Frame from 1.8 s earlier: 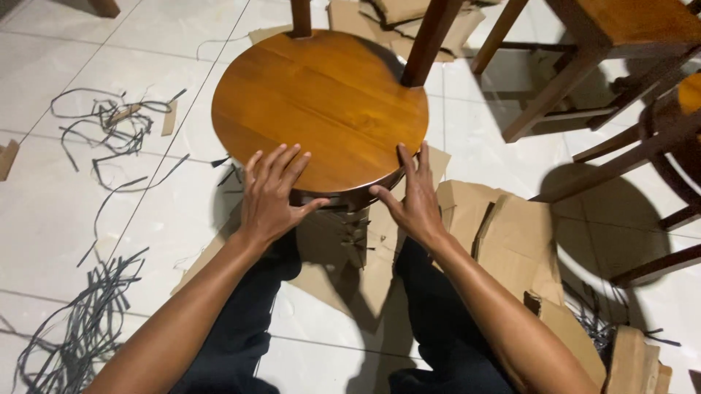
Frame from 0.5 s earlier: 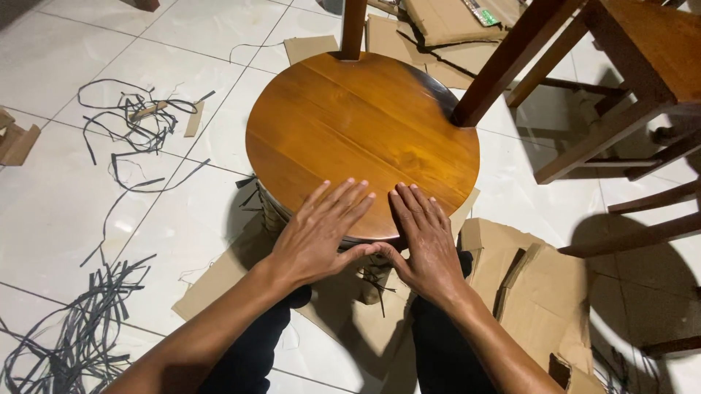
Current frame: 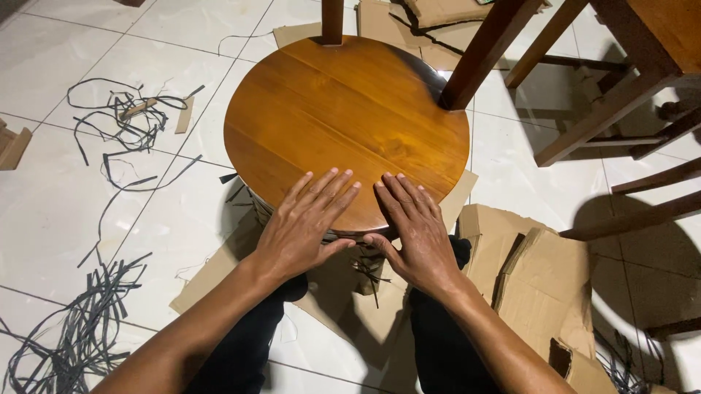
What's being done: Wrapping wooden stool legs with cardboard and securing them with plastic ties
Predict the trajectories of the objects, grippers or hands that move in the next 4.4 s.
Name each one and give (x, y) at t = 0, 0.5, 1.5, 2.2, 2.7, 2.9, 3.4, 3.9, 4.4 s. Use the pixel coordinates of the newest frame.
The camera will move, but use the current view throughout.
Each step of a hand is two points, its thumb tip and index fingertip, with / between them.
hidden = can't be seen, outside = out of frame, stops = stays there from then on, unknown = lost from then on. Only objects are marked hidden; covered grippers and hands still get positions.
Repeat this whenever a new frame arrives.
black plastic tie strip: hidden hidden hidden (74, 327) (40, 339) (125, 321) (197, 381) (171, 308) (124, 323)
left hand: (350, 246)/(359, 189) (349, 244)/(354, 194) (71, 346)/(80, 340) (77, 326)/(82, 328) (37, 349)/(43, 346) (98, 332)/(111, 323) (187, 372)/(190, 369) (127, 332)/(129, 321) (23, 329)/(19, 323)
right hand: (364, 238)/(375, 185) (366, 237)/(367, 193) (246, 389)/(228, 374) (239, 381)/(226, 366) outside outside (187, 387)/(185, 376) (186, 350)/(182, 330) (181, 314)/(180, 328)

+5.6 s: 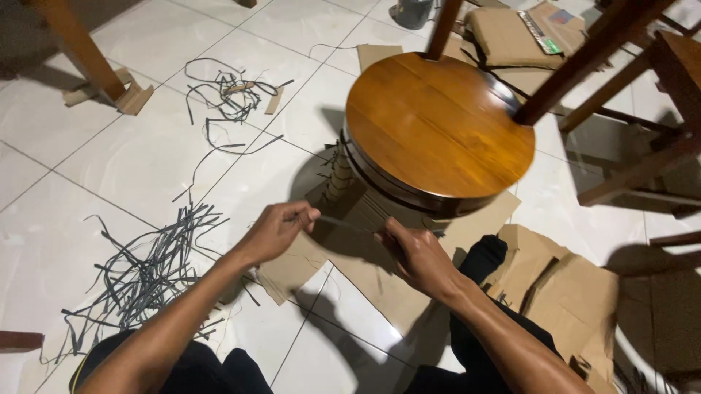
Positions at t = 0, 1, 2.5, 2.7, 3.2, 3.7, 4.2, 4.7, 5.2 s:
black plastic tie strip: (345, 224) (501, 253) (411, 274) (409, 277) (406, 280) (419, 272) (412, 269) (417, 269) (420, 262)
left hand: (314, 212)/(310, 231) (382, 267)/(380, 265) (398, 263)/(401, 267) (394, 265)/(398, 268) (399, 278)/(399, 285) (414, 282)/(416, 282) (402, 256)/(402, 257) (407, 258)/(408, 256) (411, 255)/(416, 260)
right hand: (384, 242)/(384, 242) (524, 273)/(526, 277) (426, 277)/(421, 278) (425, 283)/(420, 284) (407, 279)/(406, 277) (420, 269)/(420, 269) (425, 263)/(422, 263) (427, 268)/(427, 267) (423, 265)/(420, 265)

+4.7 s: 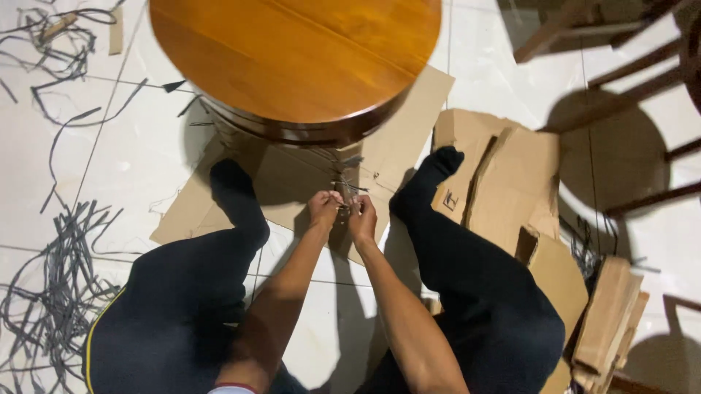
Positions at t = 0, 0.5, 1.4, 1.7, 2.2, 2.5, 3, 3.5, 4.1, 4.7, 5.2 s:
left hand: (335, 194)/(334, 191) (332, 194)/(338, 198) (334, 192)/(332, 190) (334, 195)/(332, 196) (335, 204)/(339, 207) (334, 204)/(337, 205) (332, 211)/(335, 208) (330, 209)/(329, 205) (324, 203)/(323, 203) (321, 198)/(321, 201) (339, 201)/(331, 201)
right hand: (352, 201)/(352, 200) (347, 201)/(343, 202) (329, 214)/(330, 219) (343, 209)/(338, 211) (339, 206)/(340, 207) (336, 205)/(333, 204) (327, 199)/(334, 200) (338, 200)/(339, 201) (361, 195)/(359, 197) (373, 187)/(368, 189) (372, 186)/(368, 188)

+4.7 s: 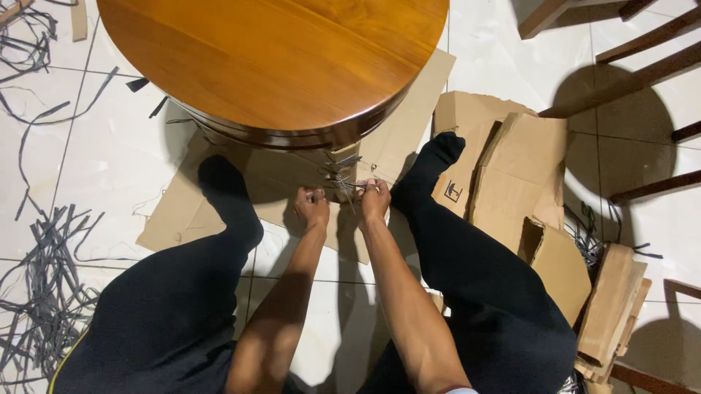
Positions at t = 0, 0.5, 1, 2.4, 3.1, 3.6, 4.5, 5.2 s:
left hand: (318, 191)/(318, 194) (336, 195)/(328, 195) (331, 189)/(329, 196) (327, 187)/(330, 192) (336, 181)/(333, 183) (343, 188)/(340, 187) stops
right hand: (372, 179)/(367, 180) (371, 178)/(367, 180) (357, 191)/(368, 172) (358, 187)/(350, 194) (345, 198)/(336, 206) (344, 194)/(360, 183) (342, 187)/(348, 189) (345, 192)/(349, 189)

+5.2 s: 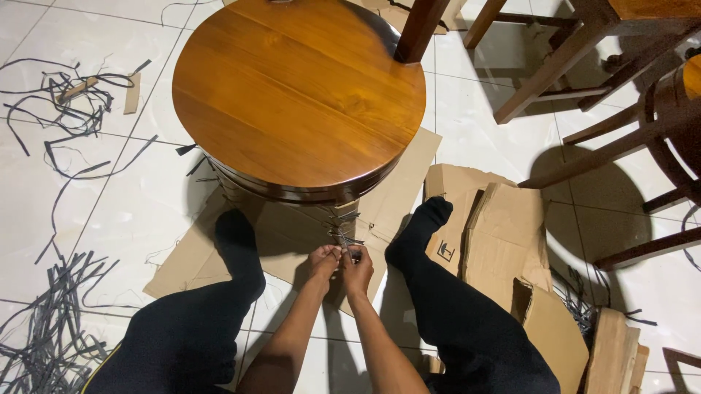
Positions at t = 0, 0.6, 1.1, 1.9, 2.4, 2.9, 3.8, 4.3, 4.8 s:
left hand: (340, 247)/(337, 248) (342, 248)/(339, 247) (340, 241)/(339, 240) (339, 239)/(338, 240) (336, 241)/(338, 241) (340, 242)/(340, 242) (334, 244)/(333, 237) (331, 241)/(332, 239) (326, 240)/(328, 239)
right hand: (343, 252)/(346, 250) (341, 259)/(346, 253) (347, 248)/(347, 254) (347, 244)/(349, 249) (345, 240)/(344, 247) (345, 241)/(346, 244) (346, 240)/(343, 240) (350, 240)/(348, 242) (354, 239)/(352, 240)

